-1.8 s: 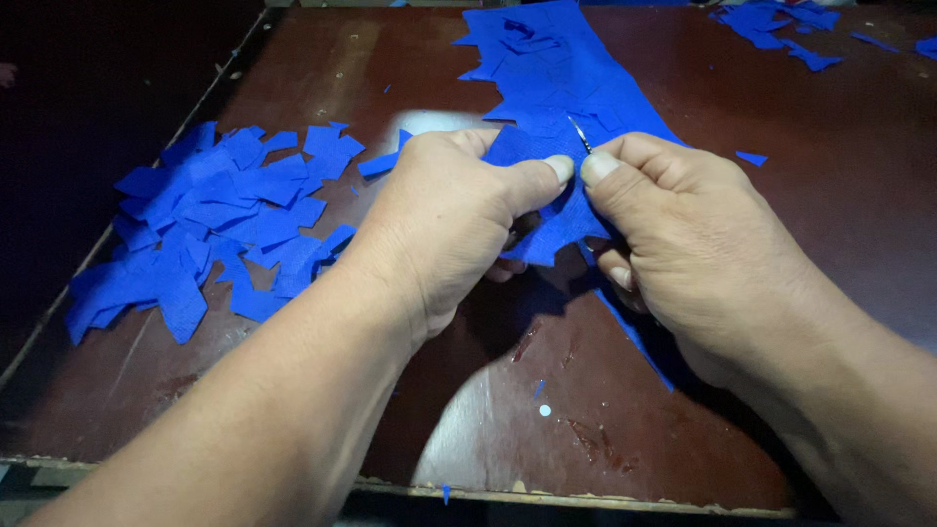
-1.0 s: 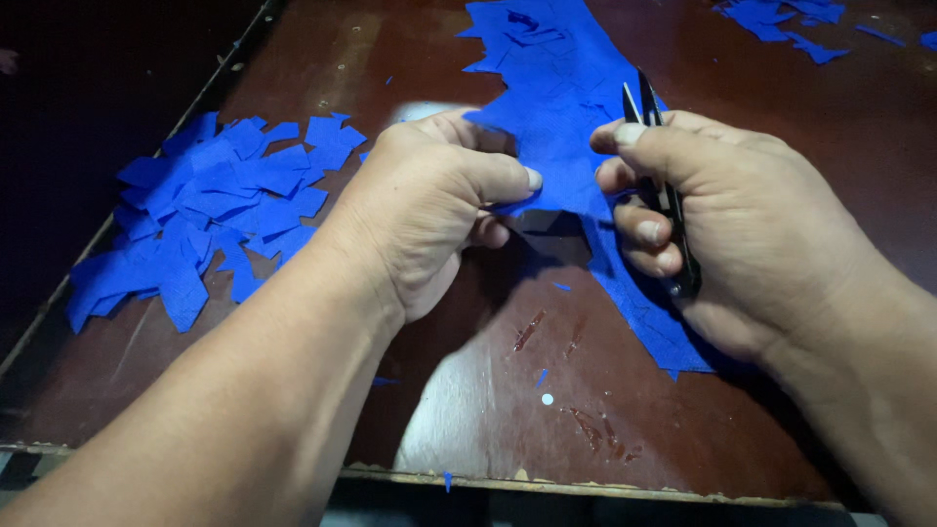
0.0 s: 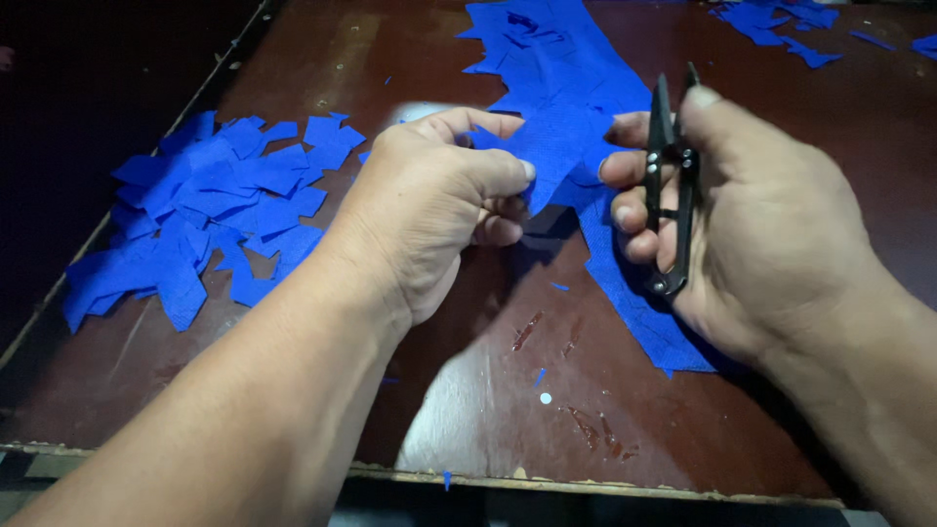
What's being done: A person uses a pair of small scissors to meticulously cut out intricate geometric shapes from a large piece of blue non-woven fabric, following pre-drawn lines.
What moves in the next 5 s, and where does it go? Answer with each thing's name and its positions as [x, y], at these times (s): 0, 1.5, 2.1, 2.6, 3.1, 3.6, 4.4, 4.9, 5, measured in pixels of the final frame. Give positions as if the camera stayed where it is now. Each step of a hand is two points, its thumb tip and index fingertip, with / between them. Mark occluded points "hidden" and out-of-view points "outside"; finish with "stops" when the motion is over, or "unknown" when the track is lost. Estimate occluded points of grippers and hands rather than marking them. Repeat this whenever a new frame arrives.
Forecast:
small black thread snips: [672, 179] [621, 197] [624, 193] stops
left hand: [527, 177]/[516, 129] [531, 122]/[503, 152] [540, 127]/[512, 151] [546, 134]/[515, 155] [556, 141]/[524, 163] [563, 158]/[537, 167] [560, 158]/[534, 167] [539, 137]/[508, 147] [552, 145]/[520, 154]
right hand: [694, 91]/[622, 132] [583, 143]/[589, 186] [588, 135]/[598, 185] [588, 140]/[612, 186] [590, 133]/[610, 179] [590, 131]/[618, 180] [592, 133]/[607, 183] stops

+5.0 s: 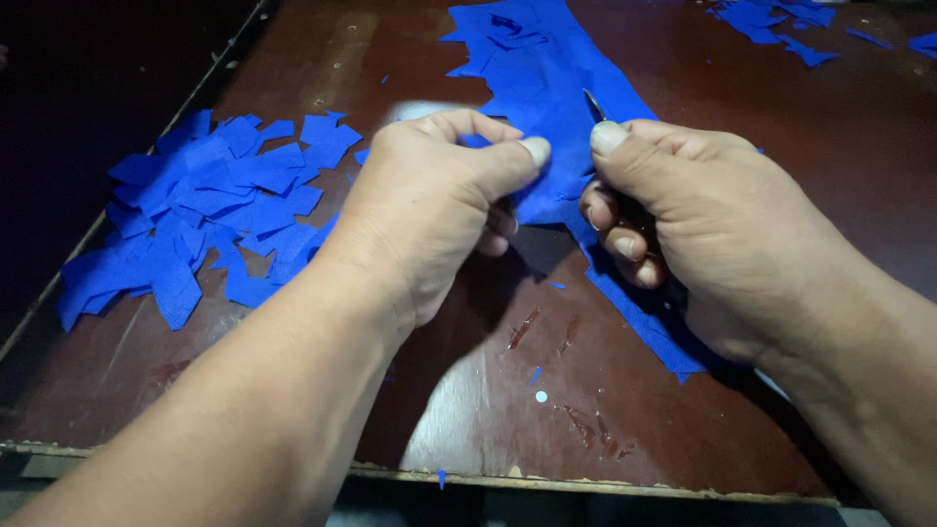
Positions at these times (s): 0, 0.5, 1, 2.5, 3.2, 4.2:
small black thread snips: [625, 190] [635, 185] [668, 181] [614, 213] [601, 211] [601, 211]
small blue fabric piece: [561, 146] [580, 164] [576, 152] [498, 106] [506, 106] [519, 109]
left hand: [547, 142]/[515, 152] [569, 173]/[538, 177] [565, 161]/[521, 181] [472, 100]/[444, 142] [487, 111]/[463, 128] [502, 117]/[478, 130]
right hand: [593, 133]/[607, 179] [601, 125]/[627, 164] [604, 147]/[626, 146] [597, 149]/[550, 192] [573, 151]/[545, 198] [569, 160]/[551, 200]

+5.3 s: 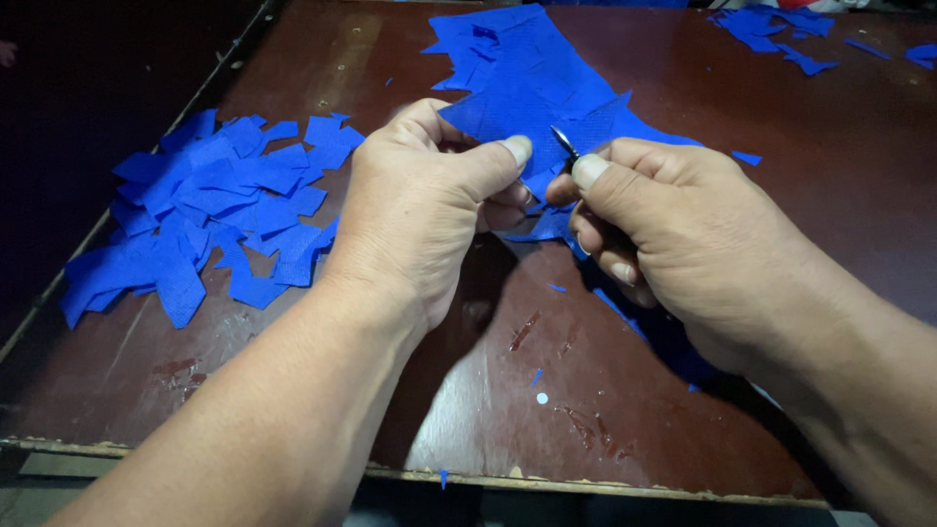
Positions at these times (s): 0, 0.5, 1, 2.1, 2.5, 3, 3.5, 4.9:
small blue fabric piece: [533, 117] [542, 117] [515, 107] [522, 130] [526, 126] [540, 134] [543, 134] [528, 116]
left hand: [529, 142]/[498, 140] [536, 149]/[508, 141] [513, 136]/[493, 141] [501, 122]/[495, 119] [502, 119]/[492, 120] [516, 128]/[513, 131] [515, 129]/[511, 125] [520, 130]/[490, 126]
right hand: [581, 164]/[557, 200] [578, 160]/[588, 209] [581, 162]/[558, 200] [571, 164]/[543, 219] [566, 173]/[543, 221] [569, 172]/[548, 218] [565, 185]/[546, 219] [581, 160]/[586, 219]

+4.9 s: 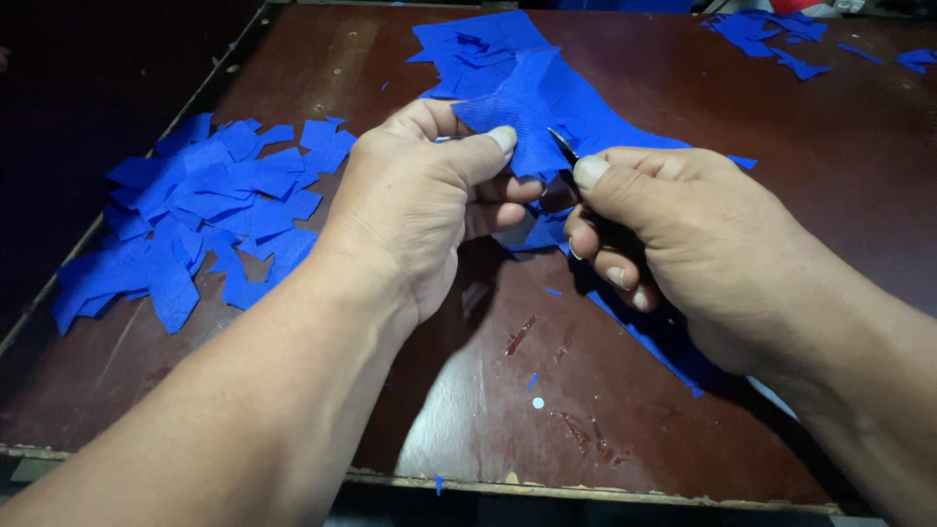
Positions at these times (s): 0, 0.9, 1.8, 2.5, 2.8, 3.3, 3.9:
small blue fabric piece: [523, 120] [547, 122] [533, 121] [543, 124] [559, 124] [561, 130] [564, 134]
left hand: [515, 134]/[485, 130] [539, 145]/[505, 137] [534, 140]/[486, 157] [542, 154]/[499, 157] [554, 148]/[496, 166] [561, 155]/[505, 173] [566, 156]/[516, 175]
right hand: [575, 164]/[581, 222] [582, 159]/[552, 200] [587, 154]/[544, 195] [575, 157]/[549, 202] [576, 154]/[578, 205] [580, 152]/[589, 220] [583, 157]/[589, 206]

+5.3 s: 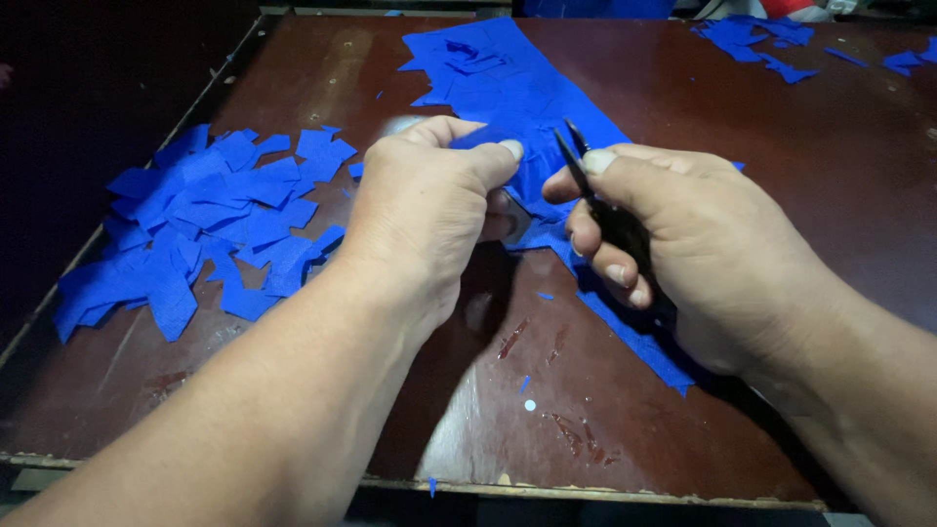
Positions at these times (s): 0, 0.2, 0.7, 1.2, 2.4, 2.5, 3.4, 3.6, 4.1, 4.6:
small black thread snips: [612, 215] [597, 221] [599, 221] [594, 225] [591, 227] [591, 227] [592, 224] [592, 225] [616, 209] [646, 204]
small blue fabric piece: [520, 139] [521, 132] [521, 130] [517, 143] [533, 157] [533, 157] [546, 165] [547, 167] [525, 174] [578, 197]
left hand: [522, 148]/[503, 140] [517, 137]/[505, 145] [519, 147]/[514, 136] [515, 134]/[472, 164] [527, 140]/[482, 168] [526, 143]/[484, 167] [546, 155]/[517, 173] [549, 156]/[519, 174] [520, 170]/[520, 164] [575, 197]/[557, 190]
right hand: [591, 165]/[552, 194] [568, 166]/[538, 207] [568, 164]/[538, 206] [563, 168]/[533, 211] [559, 175]/[577, 227] [557, 175]/[575, 222] [557, 168]/[571, 227] [558, 171]/[577, 225] [593, 152]/[564, 178] [582, 169]/[603, 179]

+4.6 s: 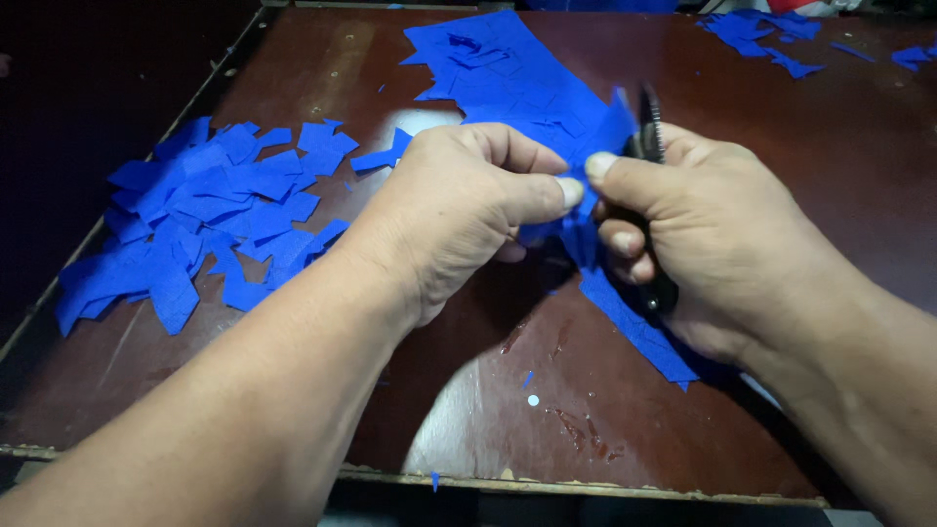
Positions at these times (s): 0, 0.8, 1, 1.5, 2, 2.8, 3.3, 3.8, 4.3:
small black thread snips: [651, 198] [648, 207] [619, 213] [589, 220] [590, 219] [591, 217] [592, 215] [603, 208] [619, 208]
small blue fabric piece: [583, 190] [538, 146] [529, 145] [520, 145] [516, 141] [526, 144] [533, 149] [531, 153] [470, 142]
left hand: [580, 191]/[562, 183] [513, 125]/[496, 144] [514, 138]/[504, 129] [509, 134]/[481, 118] [507, 131]/[485, 125] [523, 142]/[501, 139] [533, 148]/[511, 144] [531, 150]/[509, 147] [405, 56]/[474, 115]
right hand: [586, 162]/[608, 172] [662, 93]/[583, 148] [621, 123]/[554, 165] [563, 155]/[531, 202] [566, 158]/[531, 205] [566, 158]/[538, 198] [565, 153]/[546, 199] [575, 145]/[558, 181] [606, 134]/[562, 173]

